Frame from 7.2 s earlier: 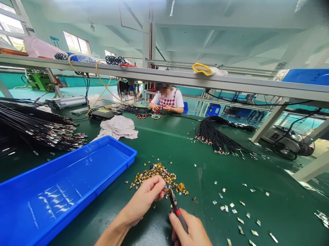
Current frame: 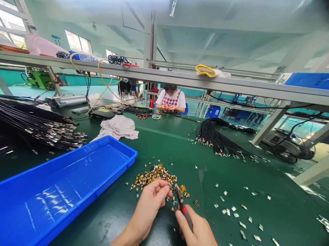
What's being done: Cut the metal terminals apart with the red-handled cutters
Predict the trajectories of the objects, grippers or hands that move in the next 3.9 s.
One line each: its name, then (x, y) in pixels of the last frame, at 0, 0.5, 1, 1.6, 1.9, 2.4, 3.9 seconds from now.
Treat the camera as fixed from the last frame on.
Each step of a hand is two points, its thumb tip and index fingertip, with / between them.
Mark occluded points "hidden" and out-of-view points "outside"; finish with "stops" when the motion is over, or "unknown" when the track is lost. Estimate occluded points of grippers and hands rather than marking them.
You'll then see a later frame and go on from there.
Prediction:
red-handled cutters: (182, 205) (184, 204) (186, 203) (186, 202) (185, 203) (183, 199) (203, 197)
small metal terminal: (170, 186) (171, 187) (171, 188) (172, 186) (170, 184) (171, 183) (186, 204)
left hand: (171, 185)/(172, 188) (172, 187)/(174, 185) (171, 189)/(174, 186) (170, 187)/(174, 189) (168, 188)/(171, 187) (169, 185)/(172, 185) (189, 207)/(187, 207)
right hand: (178, 210)/(174, 217) (183, 209)/(183, 204) (186, 206)/(186, 204) (186, 206)/(185, 205) (184, 208)/(185, 203) (192, 207)/(190, 205) (189, 201)/(189, 202)

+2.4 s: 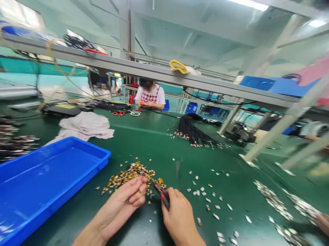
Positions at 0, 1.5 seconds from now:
red-handled cutters: (161, 193) (177, 188)
small metal terminal: (146, 180) (161, 197)
left hand: (144, 183)/(148, 182) (164, 200)/(163, 200)
right hand: (169, 199)/(167, 197) (163, 194)/(165, 195)

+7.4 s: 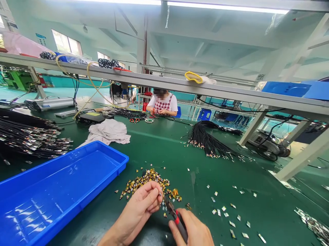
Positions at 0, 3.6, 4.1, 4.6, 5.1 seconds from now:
red-handled cutters: (175, 216) hidden hidden hidden (183, 203)
small metal terminal: (162, 197) (160, 198) (156, 209) (161, 201) (161, 197)
left hand: (159, 188)/(162, 193) (161, 191)/(161, 197) (159, 202)/(158, 214) (162, 195)/(158, 207) (164, 195)/(158, 206)

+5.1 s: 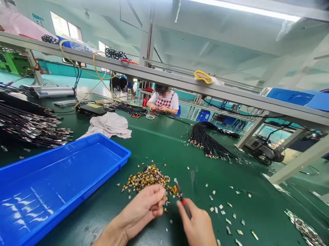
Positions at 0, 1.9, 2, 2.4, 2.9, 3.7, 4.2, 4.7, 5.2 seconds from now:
red-handled cutters: (183, 200) (199, 185) (218, 182) (247, 187) (237, 187) (178, 200) (173, 209) (172, 211) (172, 212)
small metal terminal: hidden hidden hidden hidden hidden (162, 187) (163, 195) stops
right hand: (182, 202)/(181, 205) (202, 191)/(201, 188) (219, 186)/(215, 184) (247, 187)/(240, 186) (238, 186)/(230, 186) (179, 203)/(177, 199) (176, 212)/(174, 205) (174, 214)/(171, 209) (173, 215)/(170, 214)

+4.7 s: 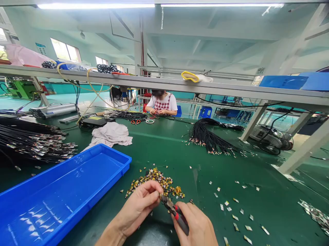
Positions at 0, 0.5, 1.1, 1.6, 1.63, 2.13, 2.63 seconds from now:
right hand: (177, 214)/(174, 209) (174, 216)/(174, 214) (172, 219)/(169, 210) stops

